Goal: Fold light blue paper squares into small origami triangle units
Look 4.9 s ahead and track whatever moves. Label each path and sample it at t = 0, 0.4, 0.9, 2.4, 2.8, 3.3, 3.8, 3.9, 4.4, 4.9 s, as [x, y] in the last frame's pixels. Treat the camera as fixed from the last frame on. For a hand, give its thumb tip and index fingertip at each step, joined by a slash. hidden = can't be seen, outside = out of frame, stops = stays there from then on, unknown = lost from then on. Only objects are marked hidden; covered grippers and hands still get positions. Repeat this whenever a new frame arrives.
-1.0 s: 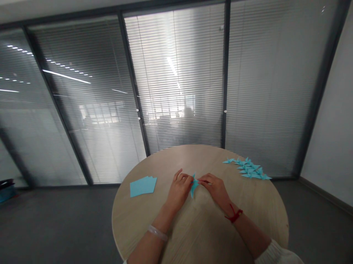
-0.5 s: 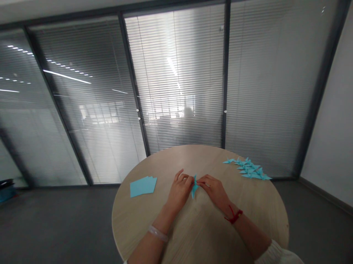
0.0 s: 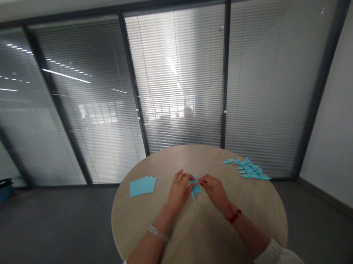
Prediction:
left hand: [194, 183]/[195, 180] [201, 194]/[200, 176] [196, 186]/[195, 174] [195, 187]/[195, 185] [194, 186]/[195, 185] [192, 185]/[194, 185] [190, 185]/[197, 176] [193, 188]/[199, 177] [200, 193]/[201, 179] [196, 190]/[198, 178]
right hand: [200, 181]/[197, 183] [202, 179]/[198, 180] [202, 179]/[199, 172] [198, 183]/[196, 182] [199, 183]/[196, 185] [199, 183]/[198, 187] [202, 178]/[202, 182] [203, 178]/[203, 181] [201, 179]/[199, 179] [198, 184]/[194, 184]

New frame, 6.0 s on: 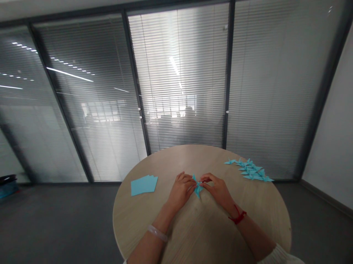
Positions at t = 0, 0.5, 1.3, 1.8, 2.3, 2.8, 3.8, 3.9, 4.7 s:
light blue folded origami paper: [197, 187] [198, 187] [199, 186] [198, 179] stops
left hand: [197, 187]/[199, 186] [197, 187]/[200, 187] [197, 186]/[198, 177] [196, 185]/[194, 170] [193, 183]/[195, 173] [192, 182]/[195, 174] [196, 183]/[199, 178] [196, 183]/[199, 179] [202, 189]/[198, 181]

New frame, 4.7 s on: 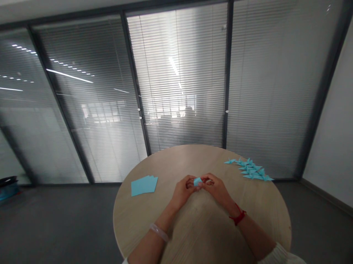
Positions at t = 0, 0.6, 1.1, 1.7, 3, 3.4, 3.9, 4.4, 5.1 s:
left hand: [201, 189]/[198, 181] [198, 184]/[198, 184] [200, 185]/[199, 183] [198, 184]/[199, 182] [192, 178]/[193, 179] [197, 182]/[195, 177] stops

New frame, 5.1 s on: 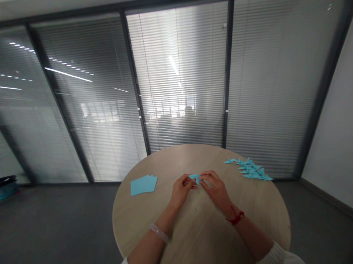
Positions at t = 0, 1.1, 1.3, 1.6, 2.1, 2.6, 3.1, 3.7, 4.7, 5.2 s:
light blue folded origami paper: [195, 178] [199, 186] [197, 183] [196, 181] [198, 181] [198, 182] [197, 180] stops

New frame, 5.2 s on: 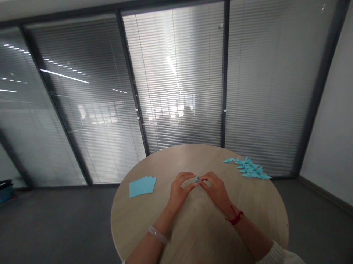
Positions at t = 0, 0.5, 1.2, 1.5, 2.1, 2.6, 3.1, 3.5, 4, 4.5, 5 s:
right hand: [199, 182]/[199, 182] [199, 183]/[195, 181] [199, 186]/[191, 180] [199, 182]/[197, 174] [197, 184]/[196, 183] [199, 181]/[199, 180] [199, 181]/[198, 176] [201, 178]/[200, 179] [200, 180]/[199, 181] [201, 181]/[199, 182] [200, 182]/[197, 184]

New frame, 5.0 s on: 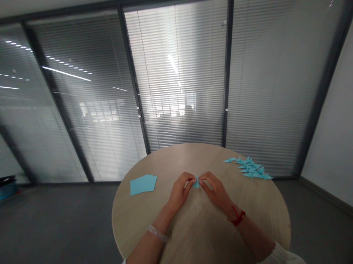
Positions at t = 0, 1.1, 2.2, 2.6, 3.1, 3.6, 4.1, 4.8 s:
left hand: [195, 181]/[196, 182] [195, 183]/[198, 186] [197, 185]/[194, 179] [198, 185]/[195, 177] [199, 191]/[196, 178] [202, 194]/[199, 182] [200, 189]/[195, 182] [195, 180]/[195, 186]

